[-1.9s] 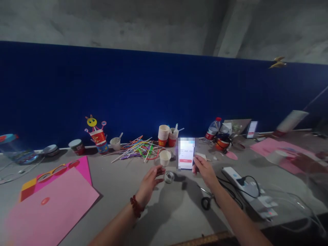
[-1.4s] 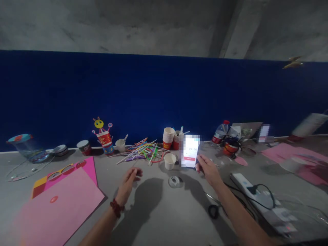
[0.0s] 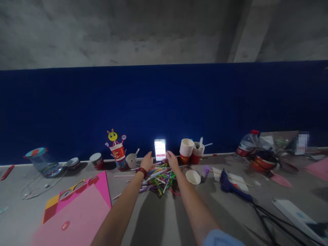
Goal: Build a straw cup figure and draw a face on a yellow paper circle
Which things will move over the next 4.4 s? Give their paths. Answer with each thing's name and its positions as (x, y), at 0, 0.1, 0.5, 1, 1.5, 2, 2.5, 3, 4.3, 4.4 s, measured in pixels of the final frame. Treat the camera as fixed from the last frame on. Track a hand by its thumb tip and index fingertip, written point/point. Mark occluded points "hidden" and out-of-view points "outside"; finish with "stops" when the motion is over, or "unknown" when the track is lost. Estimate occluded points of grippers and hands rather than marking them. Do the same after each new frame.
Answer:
light pink paper sheet: (72, 224) (72, 224) (72, 224) (72, 224) (72, 224) (72, 224) (72, 224) (72, 224) outside outside
pile of colorful straws: (160, 180) (160, 180) (160, 180) (160, 180) (164, 182) (172, 179) (161, 188) stops
small tape roll: (200, 206) (200, 206) (200, 206) (200, 206) (200, 206) (201, 205) (203, 204) (207, 204) (213, 209) (213, 209)
right hand: (171, 153)/(171, 152) (171, 154)/(171, 152) (172, 156)/(174, 153) (175, 156)/(176, 153) (180, 216)/(173, 200) (203, 197)/(195, 184) (208, 197)/(207, 182) (214, 209)/(210, 195) (184, 230)/(180, 221) (182, 237)/(176, 232)

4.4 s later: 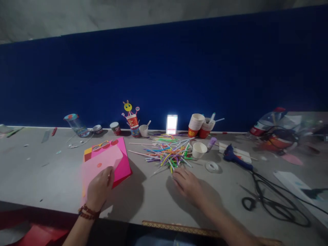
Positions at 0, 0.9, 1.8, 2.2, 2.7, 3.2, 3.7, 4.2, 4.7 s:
red paper cup: hidden hidden hidden (195, 120) (196, 120) (173, 162) (165, 166) (160, 169) (160, 169)
black-handled scissors: (252, 198) (252, 198) (252, 198) (252, 198) (252, 198) (252, 198) (252, 198) (252, 198) (253, 190)
light pink paper sheet: (100, 171) (105, 177) (118, 177) stops
left hand: (120, 173)/(121, 172) (142, 180)/(142, 168) (156, 182)/(157, 170) (154, 185)/(159, 174) (150, 184)/(153, 175) (176, 179)/(174, 158) (178, 171)/(177, 167) (172, 173)/(170, 169) (171, 174)/(171, 170)
right hand: (184, 179)/(180, 176) (187, 154)/(182, 148) (208, 150)/(209, 151) (206, 122)/(207, 118) (207, 116)/(207, 115) (190, 155)/(188, 156) (212, 170)/(207, 167) (281, 208)/(277, 210) (265, 186)/(263, 187)

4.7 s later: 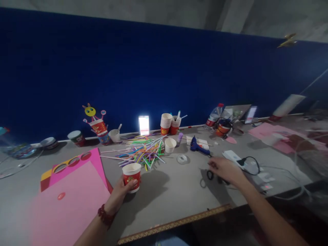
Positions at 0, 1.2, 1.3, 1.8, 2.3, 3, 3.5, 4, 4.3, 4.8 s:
red paper cup: (132, 178) (140, 192) (141, 194) (131, 178) (133, 176) (133, 176) (131, 176) (131, 174) (132, 173) (135, 172)
black-handled scissors: (213, 172) (158, 181) (159, 181) (163, 197) (154, 203) (153, 204) (152, 205) (151, 204) (153, 202) (155, 198)
left hand: (144, 179)/(146, 174) (147, 199)/(159, 184) (147, 199)/(160, 183) (137, 171)/(143, 171) (136, 169)/(146, 169) (138, 170)/(148, 170) (136, 169)/(148, 171) (136, 170)/(148, 171) (138, 170)/(147, 170) (138, 171)/(149, 170)
right hand: (221, 166)/(220, 167) (160, 178)/(155, 173) (161, 174)/(156, 172) (164, 187)/(161, 197) (156, 196)/(157, 208) (157, 196)/(157, 204) (155, 195)/(153, 206) (155, 192)/(149, 203) (154, 193)/(152, 201) (156, 191)/(157, 200)

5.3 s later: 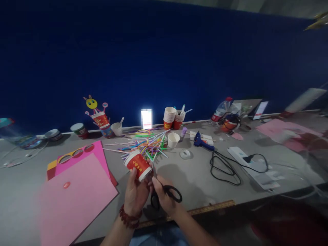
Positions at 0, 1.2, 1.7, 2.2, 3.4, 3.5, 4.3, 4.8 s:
red paper cup: (138, 166) (134, 171) (131, 172) (131, 173) stops
black-handled scissors: (160, 189) (154, 189) (152, 189) (150, 196) (149, 193) (149, 193) (149, 188) (149, 192)
left hand: (145, 167)/(153, 163) (139, 166)/(143, 162) (135, 170)/(139, 160) (135, 165)/(143, 165) (134, 169)/(142, 167) (133, 170)/(142, 167) (136, 171)/(141, 165) (136, 170)/(143, 166)
right hand: (162, 179)/(159, 190) (155, 178)/(157, 190) (153, 177)/(154, 189) (147, 182)/(151, 190) (147, 181)/(148, 191) (148, 181)/(148, 191) (150, 178)/(149, 190) (148, 181)/(148, 190)

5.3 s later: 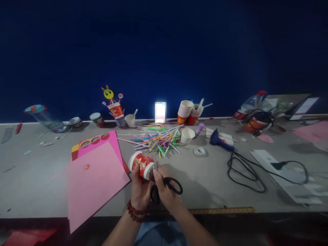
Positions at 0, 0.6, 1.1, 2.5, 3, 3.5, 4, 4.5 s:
red paper cup: (142, 165) (140, 165) (141, 165) (149, 166) (153, 165) (151, 164) (154, 170) (153, 174)
black-handled scissors: (161, 180) (161, 179) (161, 180) (185, 177) (184, 179) (180, 178) (176, 181) (177, 183)
left hand: (147, 163)/(154, 158) (145, 161)/(150, 155) (147, 161)/(153, 158) (149, 156)/(158, 158) (154, 156)/(163, 156) (156, 157)/(160, 157) (162, 167)/(155, 158) (162, 168)/(156, 168)
right hand: (162, 171)/(156, 174) (165, 175)/(159, 168) (162, 172)/(159, 180) (187, 171)/(188, 182) (183, 169)/(178, 173) (179, 169)/(174, 174) (172, 171)/(170, 178) (172, 174)/(169, 181)

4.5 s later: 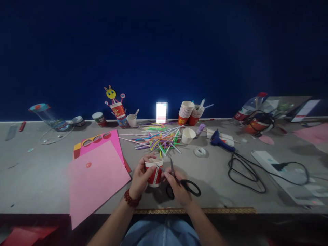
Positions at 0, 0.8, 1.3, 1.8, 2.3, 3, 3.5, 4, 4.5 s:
red paper cup: (154, 172) (154, 173) (155, 165) (151, 162) (149, 160) (148, 160) (147, 160) (150, 163) (148, 158)
black-handled scissors: (177, 181) (178, 182) (175, 187) (174, 185) (175, 180) (173, 177) (175, 179) (173, 185) (172, 174)
left hand: (164, 166)/(158, 167) (162, 167)/(164, 166) (164, 168)/(164, 168) (160, 168)/(164, 167) (160, 169)/(167, 166) (158, 169)/(165, 167) (158, 168)/(163, 165) (159, 167)/(161, 167) (159, 166)/(163, 165)
right hand: (173, 172)/(170, 179) (174, 174)/(171, 181) (172, 176)/(169, 182) (173, 173)/(169, 181) (175, 170)/(171, 181) (174, 170)/(170, 181) (172, 170)/(169, 180) (169, 175)/(168, 181) (173, 164)/(169, 176)

